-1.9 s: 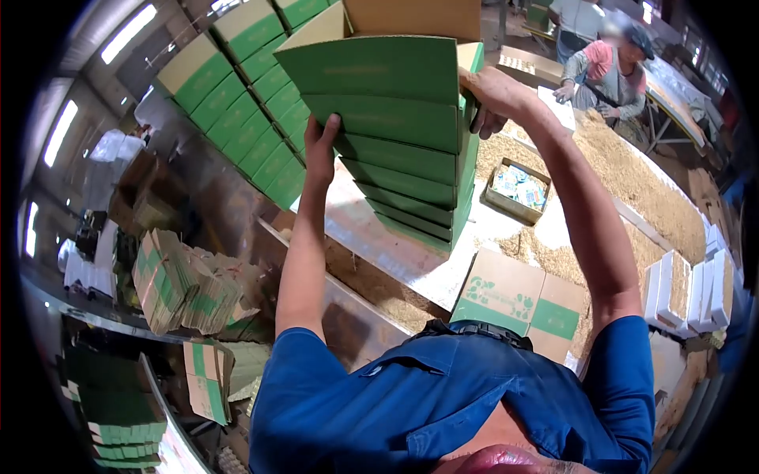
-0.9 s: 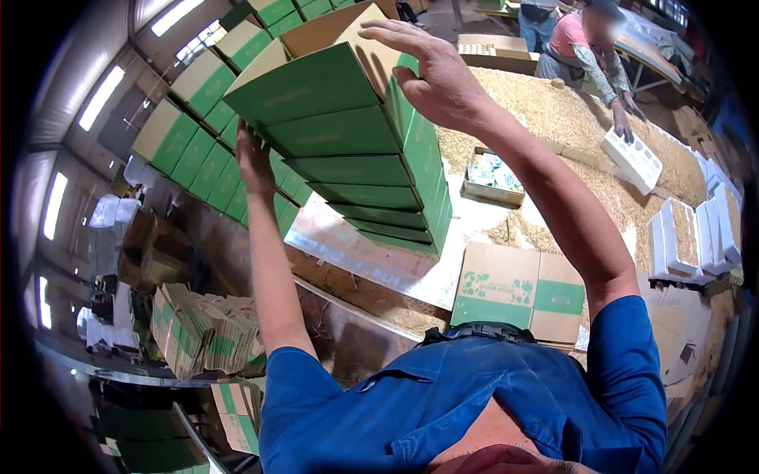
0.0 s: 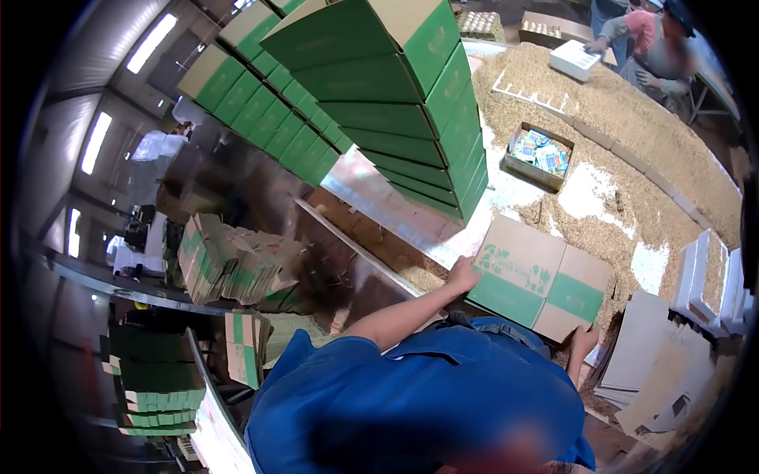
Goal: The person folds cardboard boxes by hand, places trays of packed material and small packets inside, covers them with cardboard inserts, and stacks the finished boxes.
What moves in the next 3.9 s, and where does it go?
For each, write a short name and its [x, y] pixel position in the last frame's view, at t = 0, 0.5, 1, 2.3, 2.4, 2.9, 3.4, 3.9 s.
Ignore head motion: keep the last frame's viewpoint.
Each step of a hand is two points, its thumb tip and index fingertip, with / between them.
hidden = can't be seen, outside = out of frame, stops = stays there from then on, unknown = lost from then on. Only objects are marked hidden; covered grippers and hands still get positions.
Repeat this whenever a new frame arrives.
green cardboard box: [537, 281] [570, 271] [571, 293] [571, 291] [571, 291] [569, 287] [572, 299] [593, 297]
left hand: [481, 274]/[475, 258] [494, 263]/[491, 258] [514, 245]/[515, 249] [550, 269]/[557, 240] [545, 299]/[556, 269] [542, 271]/[539, 220] [542, 275]/[548, 237] [557, 235]/[562, 223]
right hand: [584, 327]/[590, 321] [636, 324]/[631, 316] [652, 304]/[651, 295] [611, 263]/[628, 260] [603, 265]/[611, 261] [598, 272]/[605, 264] [595, 319]/[595, 310] [596, 316]/[614, 310]

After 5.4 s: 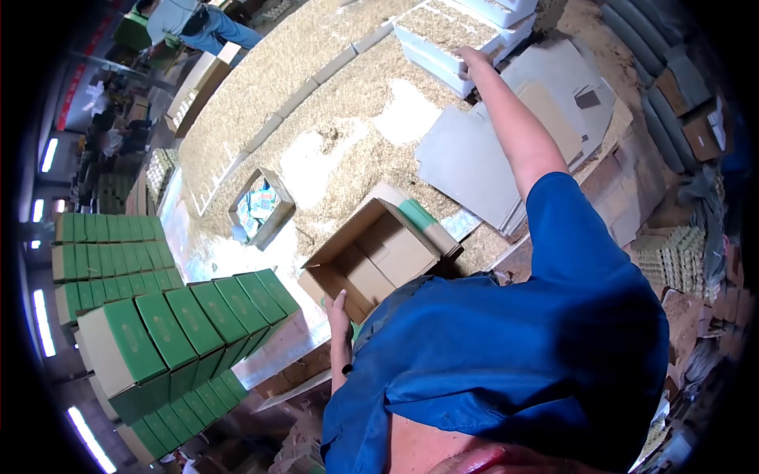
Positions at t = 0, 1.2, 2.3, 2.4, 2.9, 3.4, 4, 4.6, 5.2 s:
filled white foam tray: [445, 33] [427, 112] [361, 266] [360, 266] [370, 263] stops
grey cardboard insert sheet: [465, 164] [465, 164] [465, 164] [465, 164] [467, 166] [468, 165] [455, 160] [426, 118] [349, 282]
small blue and white packet: hidden hidden hidden hidden hidden hidden hidden [246, 216] [275, 260]
left hand: [343, 292]/[340, 285] [342, 291]/[333, 275] [334, 298]/[338, 289] [339, 300]/[341, 290] [381, 299]/[373, 269] [374, 279]/[372, 260] [252, 212]/[242, 213] [246, 221]/[244, 221] [269, 265]/[266, 261]
right hand: [455, 51]/[464, 59] [472, 113]/[467, 110] [394, 246]/[393, 228] [396, 245]/[398, 226] [464, 196]/[477, 153] [465, 197]/[470, 158] [473, 174]/[465, 159] [466, 121]/[457, 110] [383, 291]/[386, 290]

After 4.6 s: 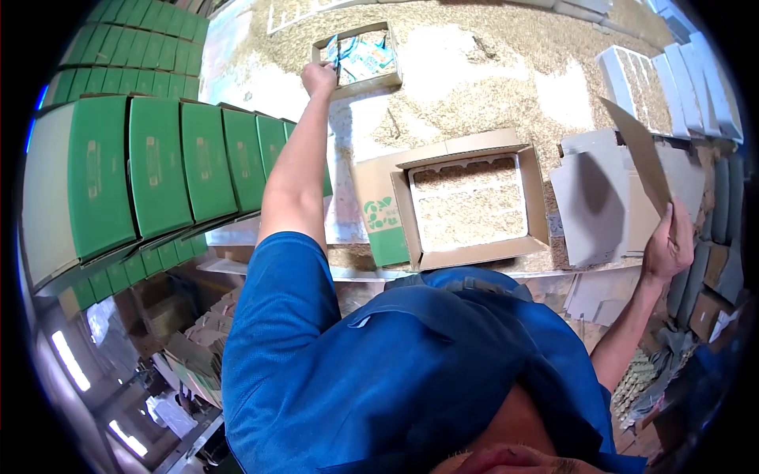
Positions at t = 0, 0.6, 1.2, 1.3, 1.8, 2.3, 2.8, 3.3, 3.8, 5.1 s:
green cardboard box: [468, 201] [468, 201] [468, 201] [468, 201] [467, 206] [459, 211] [487, 52] hidden hidden [49, 319]
stack of green boxes: [190, 178] [190, 178] [190, 178] [190, 178] [190, 178] [190, 178] [190, 178] [190, 178] [190, 178] [195, 201]
grey cardboard insert sheet: [640, 156] [455, 225] [474, 208] [471, 209] [471, 209] hidden hidden hidden hidden hidden
small blue and white packet: [336, 62] [382, 142] [458, 229] [455, 232] hidden hidden hidden hidden hidden hidden
left hand: [332, 66]/[329, 65] [371, 142]/[368, 136] [436, 254]/[451, 239] [438, 246]/[452, 224] [439, 218]/[427, 179] [418, 221]/[409, 185] [178, 286]/[171, 273] [72, 287]/[68, 270] [82, 291]/[75, 273] [312, 195]/[275, 204]
right hand: [675, 206]/[677, 194] [494, 263]/[503, 267] [483, 254]/[478, 232] [511, 241]/[510, 220] [497, 214]/[509, 180] [510, 208]/[513, 185] [591, 159]/[570, 130] unknown

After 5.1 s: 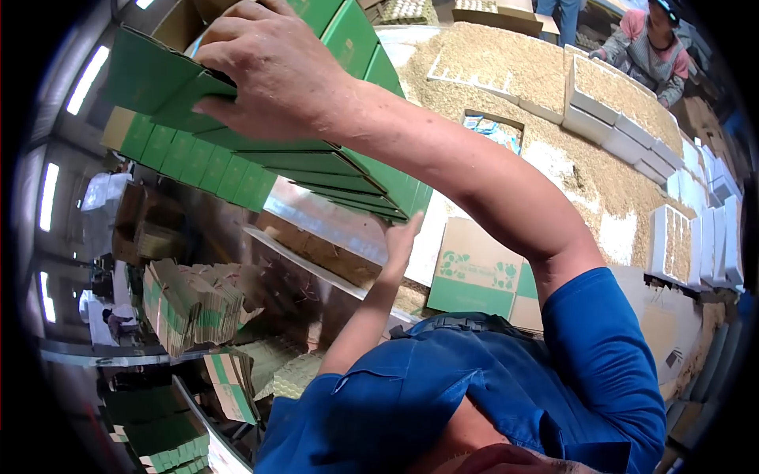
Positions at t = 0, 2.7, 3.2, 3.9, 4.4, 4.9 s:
stack of green boxes: [326, 156] hidden hidden [333, 15] stops
flat green and brown cardboard box: [489, 275] [489, 275] [489, 275] [489, 275] [489, 275] [514, 287]

